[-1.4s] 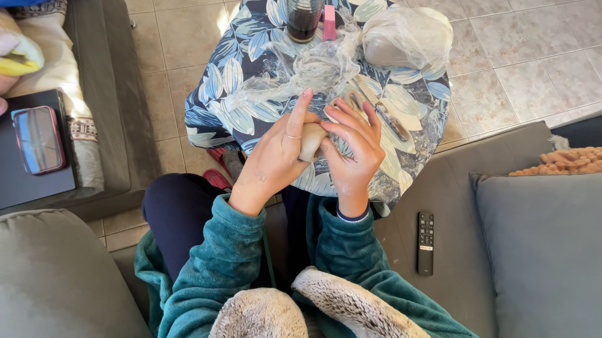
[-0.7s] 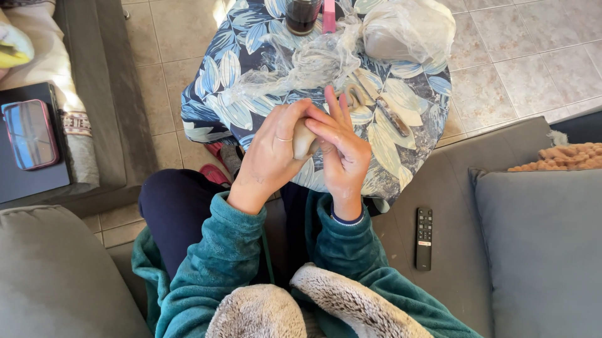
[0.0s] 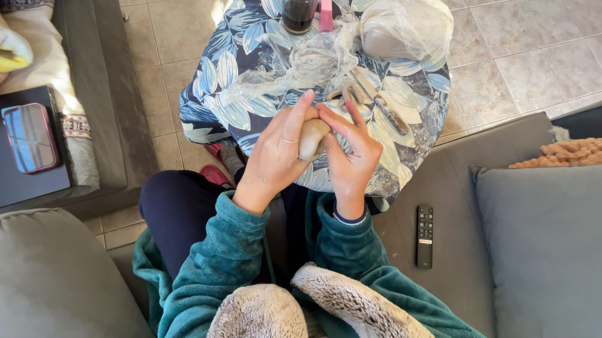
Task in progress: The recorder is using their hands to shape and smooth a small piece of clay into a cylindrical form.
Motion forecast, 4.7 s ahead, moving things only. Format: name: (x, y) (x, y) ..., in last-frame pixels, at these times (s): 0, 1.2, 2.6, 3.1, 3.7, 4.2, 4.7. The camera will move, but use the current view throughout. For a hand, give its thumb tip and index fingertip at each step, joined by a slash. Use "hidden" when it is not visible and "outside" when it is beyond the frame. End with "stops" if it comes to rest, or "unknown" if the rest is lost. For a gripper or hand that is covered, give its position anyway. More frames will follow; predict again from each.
small grey clay pot: (312, 138) (278, 126) (296, 136) (285, 130) (324, 127) (321, 133) (328, 131)
left hand: (322, 138)/(315, 96) (295, 119)/(266, 98) (318, 136)/(296, 109) (320, 131)/(285, 103) (332, 158)/(315, 100) (324, 136)/(319, 115) (318, 130)/(318, 116)
right hand: (324, 131)/(324, 111) (302, 158)/(274, 132) (306, 156)/(306, 101) (324, 140)/(307, 103) (337, 125)/(345, 87) (330, 128)/(328, 113) (326, 129)/(331, 106)

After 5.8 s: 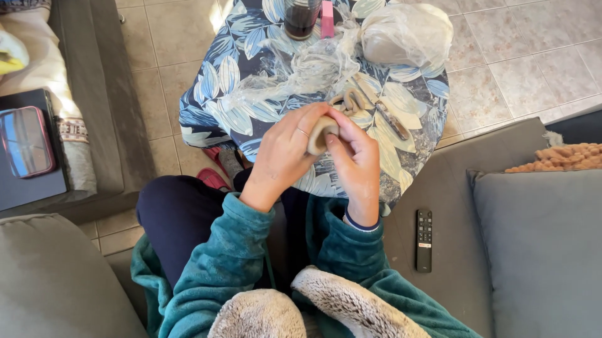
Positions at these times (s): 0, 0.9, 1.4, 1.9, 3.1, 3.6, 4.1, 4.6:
small grey clay pot: (322, 135) (281, 129) (280, 127) (276, 137) (288, 137) (305, 132) (305, 133) (309, 138)
left hand: (324, 144)/(324, 105) (286, 118)/(273, 102) (283, 119)/(268, 97) (284, 119)/(261, 112) (302, 146)/(285, 114) (310, 162)/(296, 111) (301, 156)/(300, 115) (301, 160)/(308, 121)
right hand: (329, 135)/(330, 109) (316, 156)/(283, 140) (312, 153)/(285, 124) (327, 152)/(275, 152) (318, 169)/(311, 129) (326, 152)/(346, 110) (327, 161)/(325, 157) (324, 157)/(331, 111)

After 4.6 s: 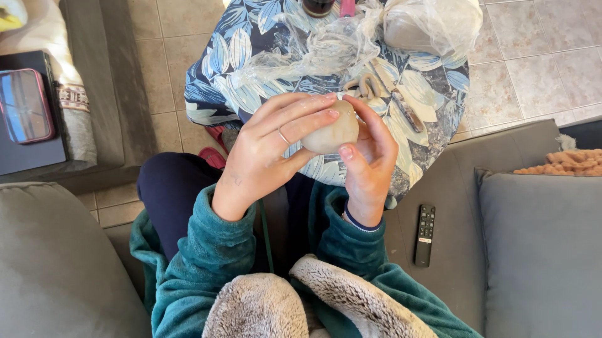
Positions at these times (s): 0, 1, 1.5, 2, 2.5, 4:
small grey clay pot: (331, 127) (276, 95) (272, 113) (276, 116) (277, 122) (295, 127)
left hand: (320, 150)/(335, 109) (233, 80)/(271, 69) (249, 85)/(265, 89) (254, 86)/(264, 91) (252, 90)/(268, 97) (289, 110)/(290, 113)
right hand: (345, 148)/(353, 100) (290, 140)/(292, 98) (273, 143)/(275, 97) (317, 125)/(321, 81) (292, 135)/(296, 90) (295, 155)/(301, 93)

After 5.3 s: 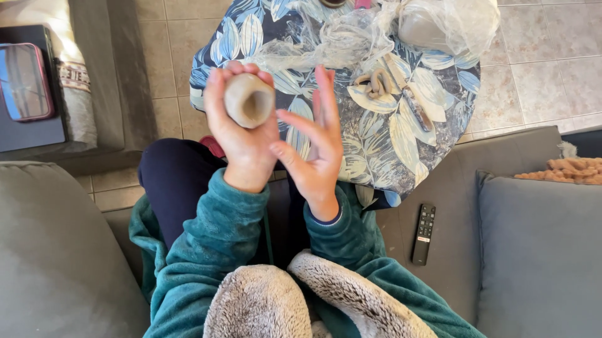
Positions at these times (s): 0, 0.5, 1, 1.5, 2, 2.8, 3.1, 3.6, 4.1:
small grey clay pot: (249, 100) (247, 100) (255, 102) (271, 109) (274, 113) (266, 111) (265, 102) (277, 106) (304, 104)
left hand: (212, 71)/(232, 77) (232, 81)/(233, 81) (237, 90)/(241, 87) (232, 75)/(258, 88) (240, 77)/(263, 88) (212, 87)/(251, 86) (225, 81)/(248, 86) (247, 75)/(264, 80) (276, 70)/(304, 52)
right hand: (272, 148)/(281, 118) (287, 154)/(257, 127) (339, 140)/(278, 126) (263, 148)/(262, 107) (279, 163)/(256, 137) (358, 138)/(306, 133) (290, 136)/(271, 113) (300, 128)/(284, 119) (379, 126)/(358, 91)

